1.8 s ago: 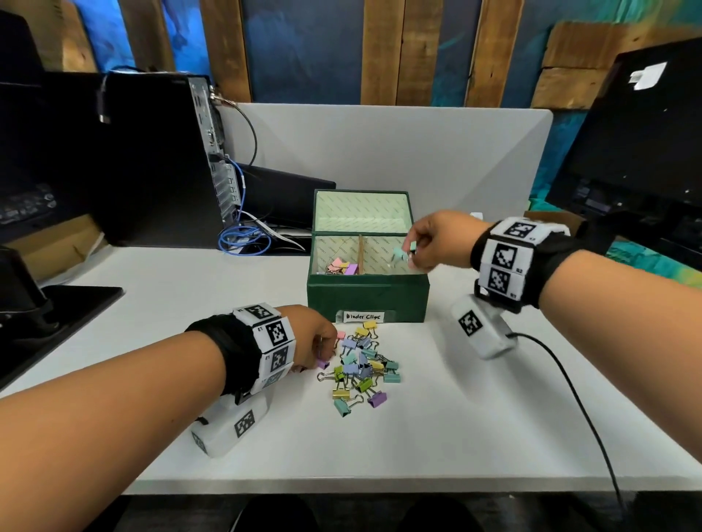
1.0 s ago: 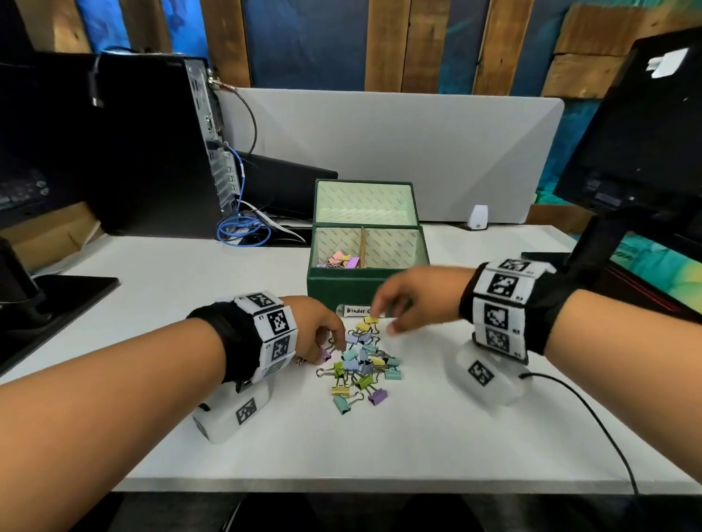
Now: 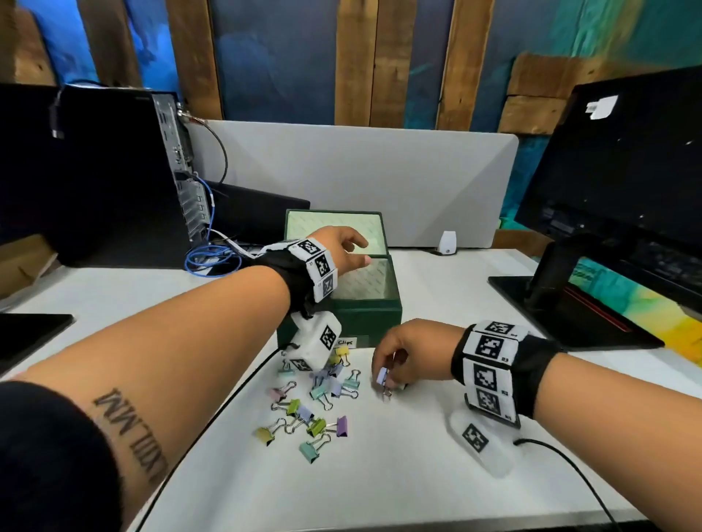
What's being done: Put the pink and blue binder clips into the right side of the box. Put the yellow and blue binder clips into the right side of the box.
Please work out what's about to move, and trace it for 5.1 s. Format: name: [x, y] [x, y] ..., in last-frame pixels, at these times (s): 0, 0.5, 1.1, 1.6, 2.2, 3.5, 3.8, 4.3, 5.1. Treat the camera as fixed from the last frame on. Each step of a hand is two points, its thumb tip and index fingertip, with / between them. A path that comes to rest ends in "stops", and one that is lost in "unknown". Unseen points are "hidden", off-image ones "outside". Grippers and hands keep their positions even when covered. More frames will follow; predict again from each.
light blue binder clip: [382, 377] [374, 253] hidden hidden hidden hidden hidden hidden hidden
yellow binder clip: [264, 434] [264, 434] [264, 434] hidden hidden hidden [359, 268] hidden hidden
purple binder clip: [341, 426] [341, 426] [341, 426] [339, 428] [351, 409] stops
lime green binder clip: [317, 427] [317, 427] [317, 427] [317, 427] [317, 427] [317, 427] [317, 427] [317, 427] [304, 438]
pink binder clip: [307, 360] [307, 360] [307, 360] [307, 360] [307, 360] [307, 360] [307, 360] [307, 360] [312, 378]
yellow binder clip: [342, 351] [342, 351] [342, 351] [342, 351] [342, 351] [342, 351] [342, 351] [342, 351] [355, 377]
left hand: [372, 259]/[366, 246] [299, 425]/[312, 394] [297, 428]/[304, 375] [281, 446]/[307, 385] [290, 418]/[300, 398] [323, 291]/[324, 284] [372, 258]/[368, 251] [304, 338]/[318, 341] [320, 457]/[326, 357]
right hand: [388, 376]/[372, 378] [371, 260]/[365, 257] [347, 311]/[342, 309] [335, 437]/[323, 383] [359, 400]/[342, 395] [367, 266]/[355, 255] [381, 322]/[375, 320] [363, 358]/[341, 351] [347, 435]/[325, 350]

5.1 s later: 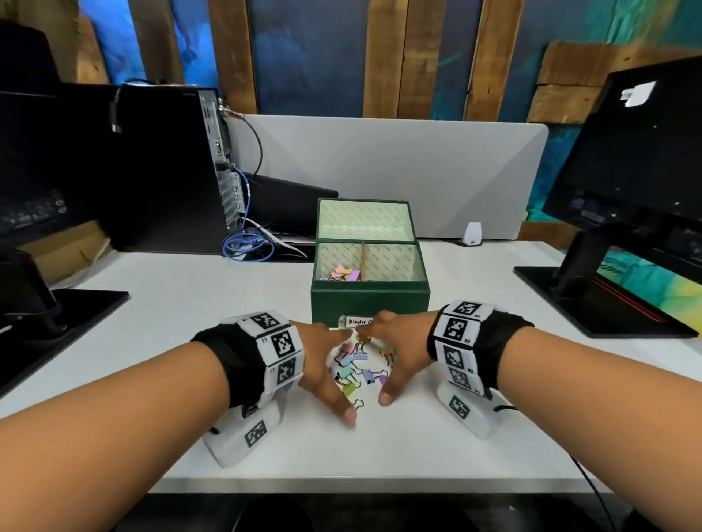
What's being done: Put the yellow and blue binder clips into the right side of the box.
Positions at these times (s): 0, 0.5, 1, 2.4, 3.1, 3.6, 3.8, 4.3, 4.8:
mint green binder clip: [350, 397] [350, 397] [350, 397] [350, 397] [350, 397] [350, 397] [350, 397] [350, 397] [377, 382]
lime green binder clip: [349, 388] [351, 381] [353, 379] [358, 378] stops
yellow binder clip: [385, 352] [390, 350] [393, 350] [404, 321] hidden hidden hidden hidden hidden
light blue binder clip: [369, 375] [373, 373] [382, 381] [399, 363] [399, 363] [399, 363] [399, 363] [401, 367] [404, 361]
light blue binder clip: hidden hidden [348, 369] [367, 363] [367, 363] [367, 363] [367, 363] [365, 366] [363, 370]
left hand: [356, 417]/[358, 333] [344, 384]/[351, 347] [353, 390]/[359, 345] [328, 327]/[336, 324] [380, 240]/[384, 237] [388, 245]/[393, 245] [371, 341]/[375, 334] [371, 415]/[387, 349] [366, 390]/[382, 373]
right hand: [379, 402]/[357, 328] [381, 374]/[376, 352] [378, 384]/[375, 359] [407, 326]/[401, 325] [410, 262]/[405, 261] [414, 321]/[403, 321] [403, 366]/[370, 344] [408, 374]/[376, 349] [400, 376]/[385, 363]

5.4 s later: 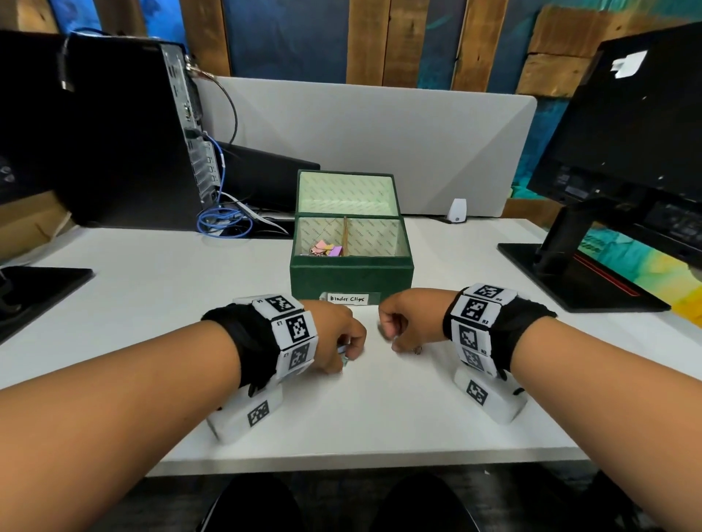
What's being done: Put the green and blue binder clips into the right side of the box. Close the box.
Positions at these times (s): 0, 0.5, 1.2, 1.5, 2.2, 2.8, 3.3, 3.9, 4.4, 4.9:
green box with hinged lid: [350, 256] [350, 256] [350, 256] [350, 256] [350, 256] [347, 260] [343, 277] [344, 276] [343, 282] [350, 275]
left hand: [341, 363]/[355, 355] [331, 363]/[345, 352] [347, 249]/[357, 236] [370, 208]/[375, 189] [301, 249]/[292, 226] [298, 256]/[295, 235] [287, 270]/[288, 245] [287, 277]/[286, 250] [252, 220]/[287, 260] [302, 240]/[301, 260]
right hand: [393, 347]/[391, 336] [391, 348]/[387, 328] [406, 339]/[399, 333] [402, 332]/[392, 325] [404, 324]/[397, 321] [397, 228]/[391, 224] [397, 189]/[400, 195] [405, 163]/[392, 200] [383, 262]/[375, 236] [394, 264]/[383, 225]

